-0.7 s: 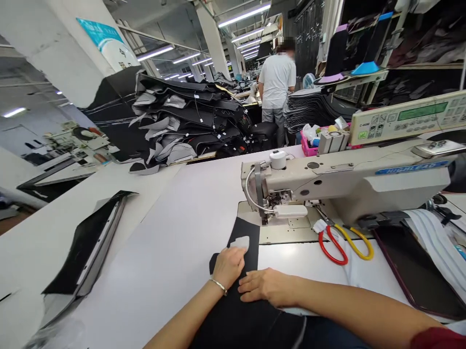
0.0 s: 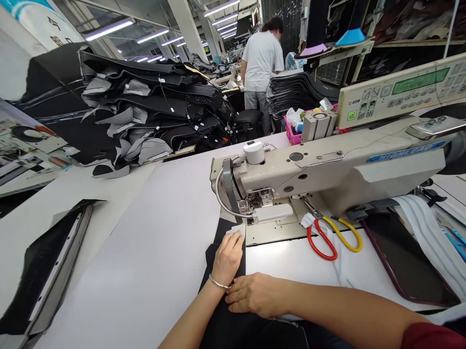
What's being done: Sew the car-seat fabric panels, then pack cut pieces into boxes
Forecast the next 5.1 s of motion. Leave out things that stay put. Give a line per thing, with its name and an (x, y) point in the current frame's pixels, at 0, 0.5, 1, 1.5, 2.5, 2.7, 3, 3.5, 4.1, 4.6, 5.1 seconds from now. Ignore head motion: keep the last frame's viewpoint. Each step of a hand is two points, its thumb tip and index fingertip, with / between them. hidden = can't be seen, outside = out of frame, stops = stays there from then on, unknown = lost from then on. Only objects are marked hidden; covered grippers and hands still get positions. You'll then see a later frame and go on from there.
large black panel with grey backing: (237, 325) (256, 315) (258, 306) (259, 294) (247, 270) (243, 264) (231, 253) (216, 237) (211, 218) (219, 212) (216, 214)
small black fabric piece: (224, 243) (232, 236) (232, 235) (234, 232) hidden hidden hidden hidden hidden (211, 181) (211, 184)
left hand: (237, 245)/(245, 237) (247, 233)/(252, 226) (248, 232)/(253, 226) (251, 234)/(254, 238) (245, 230)/(255, 232) (248, 223)/(256, 225) (251, 220)/(252, 224) (248, 221)/(252, 226) (244, 222)/(243, 226) (241, 228)/(247, 221) (244, 224)/(248, 222)
right hand: (244, 313)/(229, 313) (255, 291)/(242, 293) (254, 286)/(241, 290) (255, 267)/(246, 270) (269, 247)/(269, 257) (269, 238)/(266, 247) (260, 238)/(256, 242) (253, 242)/(247, 240) (235, 256)/(230, 242) (228, 243)/(221, 230) (228, 245)/(221, 231)

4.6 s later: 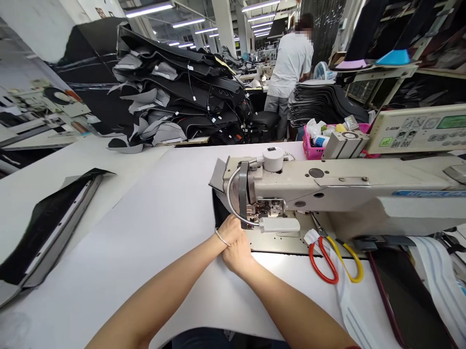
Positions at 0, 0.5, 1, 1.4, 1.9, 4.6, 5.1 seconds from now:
large black panel with grey backing: (221, 208) (218, 210) (218, 214) (204, 239) (207, 232) hidden hidden
left hand: (240, 230)/(247, 224) (243, 226)/(248, 225) (243, 214)/(248, 212) (228, 230)/(234, 223) (230, 236)/(239, 223) unknown
right hand: (224, 242)/(220, 227) (223, 244)/(219, 229) (231, 250)/(222, 233) (256, 259)/(235, 254) (249, 255)/(237, 250) unknown

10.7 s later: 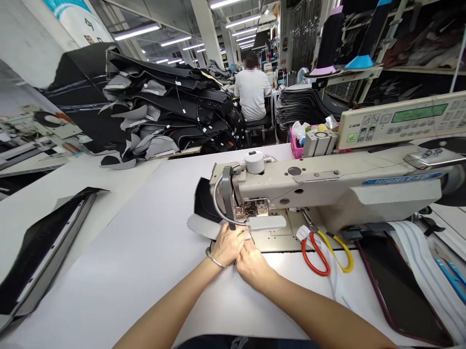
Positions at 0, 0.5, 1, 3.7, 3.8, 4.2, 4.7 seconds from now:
large black panel with grey backing: (206, 204) (209, 201) (213, 199) (188, 224) stops
rounded grey fabric piece: (211, 229) (209, 234) (209, 228) (170, 276) (170, 276) (170, 276) (171, 270)
long white fabric strip: (418, 254) (418, 254) (418, 254) (259, 345) outside (240, 329) (255, 305)
left hand: (246, 238)/(250, 235) (242, 236)/(250, 235) (237, 235)/(245, 236) (219, 294)/(230, 284) (219, 293)/(229, 279) (211, 272)/(238, 266) (202, 273)/(212, 240)
right hand: (238, 260)/(234, 250) (231, 262)/(228, 246) (228, 262)/(231, 242) unknown

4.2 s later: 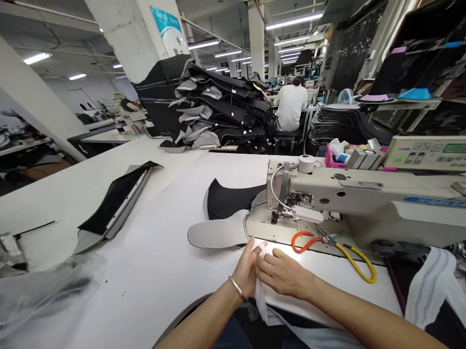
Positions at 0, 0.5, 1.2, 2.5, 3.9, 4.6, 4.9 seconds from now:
large black panel with grey backing: (232, 201) (230, 199) (237, 212) (238, 213) (247, 207) (247, 204) (249, 186)
rounded grey fabric piece: (218, 233) (218, 231) (238, 259) (241, 263) (255, 254) (255, 247) (243, 218)
long white fabric strip: (262, 296) (276, 283) (276, 277) (275, 282) (283, 273) (287, 274) (312, 287)
left hand: (255, 237)/(271, 242) (237, 243)/(246, 220) (259, 237)/(264, 226) (261, 249)/(267, 233) (275, 238)/(278, 222) (271, 230)/(277, 223) (264, 231)/(272, 236)
right hand: (265, 273)/(259, 271) (279, 233)/(270, 231) (271, 235)/(270, 237) (270, 233)/(265, 234) (286, 234)/(279, 234) (282, 236)/(281, 231) (297, 242)/(294, 243)

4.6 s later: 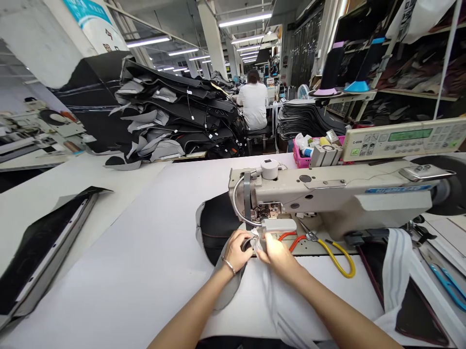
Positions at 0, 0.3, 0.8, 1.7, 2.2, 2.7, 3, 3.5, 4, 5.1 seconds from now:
large black panel with grey backing: (217, 223) (217, 202) (218, 216) (218, 216) (218, 216) (218, 216) (218, 216) (218, 216) (218, 215) (217, 212)
rounded grey fabric piece: (233, 271) (216, 240) (222, 257) (222, 257) (222, 257) (222, 257) (222, 257) (222, 257) (222, 261) (222, 255)
red and yellow scissors: (316, 244) (316, 244) (316, 244) (312, 260) (272, 249) (271, 247) (297, 263) (320, 253) (325, 251) (325, 251)
long white fabric strip: (271, 296) (299, 304) (272, 291) (278, 292) (273, 280) (274, 281) (278, 280) (361, 258) (376, 261) (376, 261)
left hand: (249, 247)/(254, 238) (241, 252)/(250, 254) (260, 245)/(261, 248) (252, 252)/(256, 255) (246, 248)/(250, 250) (245, 247)/(248, 250) (267, 272)/(273, 277) (286, 256)/(293, 247) (256, 258)/(266, 249) (247, 254)/(257, 253)
right hand: (261, 252)/(259, 245) (276, 256)/(274, 257) (273, 261)/(275, 266) (311, 273)/(297, 260) (277, 259)/(267, 259) (269, 259)/(265, 259) (290, 259)/(288, 258) (325, 261)/(315, 244) (258, 237)/(250, 234) (264, 248)/(260, 246)

